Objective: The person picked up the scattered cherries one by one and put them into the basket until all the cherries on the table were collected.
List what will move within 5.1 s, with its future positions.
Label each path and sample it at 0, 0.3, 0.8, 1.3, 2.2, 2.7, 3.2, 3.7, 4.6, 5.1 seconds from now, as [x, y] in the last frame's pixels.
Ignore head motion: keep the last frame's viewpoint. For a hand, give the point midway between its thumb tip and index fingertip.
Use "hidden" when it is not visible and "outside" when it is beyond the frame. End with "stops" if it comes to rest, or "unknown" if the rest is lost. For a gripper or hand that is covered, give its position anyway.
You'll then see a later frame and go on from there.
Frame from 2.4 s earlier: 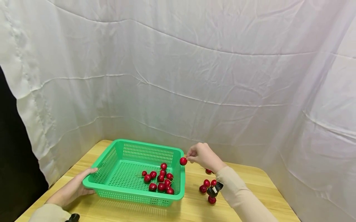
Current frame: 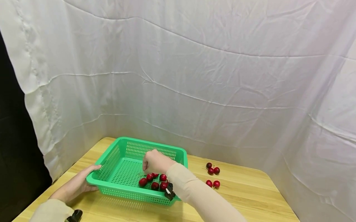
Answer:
right hand: [146, 172] [149, 171] [161, 167] [175, 165] [199, 171] [212, 180] [218, 193] [217, 198] [217, 195] [217, 195]

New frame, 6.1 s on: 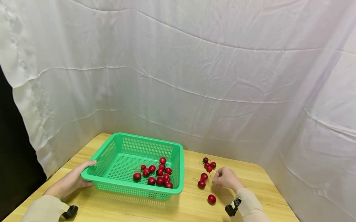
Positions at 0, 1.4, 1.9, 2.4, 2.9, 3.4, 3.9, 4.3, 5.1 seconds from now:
pair of red cherries: [206, 173] [191, 153] [177, 153] [162, 160] [157, 171] [158, 180] stops
right hand: [217, 183] [199, 153] [184, 152] [169, 157] [160, 163] [159, 165] [174, 165] [191, 171] [212, 183]

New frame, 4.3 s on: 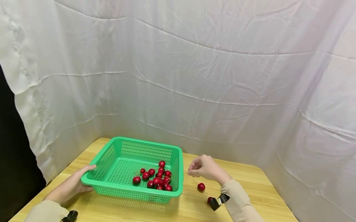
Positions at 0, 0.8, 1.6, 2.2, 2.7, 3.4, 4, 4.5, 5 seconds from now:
red cherry: [210, 200] [210, 200] [210, 200] [211, 202] [210, 203] [210, 202] [207, 193] [204, 182] [197, 175]
right hand: [190, 173] [211, 185] [217, 195] [215, 199] [215, 201] [218, 205] [214, 199] [211, 191] [204, 184]

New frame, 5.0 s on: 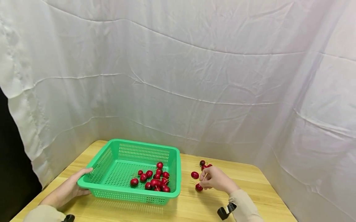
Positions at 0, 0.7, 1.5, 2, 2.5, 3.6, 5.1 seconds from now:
red cherry: [195, 175] [175, 171] [166, 172] [167, 182] stops
right hand: [202, 184] [184, 178] [175, 175] [171, 176] [170, 175] [190, 175] [191, 181]

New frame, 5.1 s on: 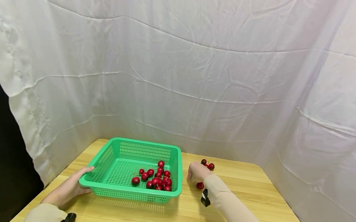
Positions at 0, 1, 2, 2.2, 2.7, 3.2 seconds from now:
red cherry: [200, 185] [200, 186] [185, 179] [183, 172] [185, 165] [171, 158]
right hand: [192, 180] [193, 181] [192, 171] [191, 164] [187, 154] [178, 148]

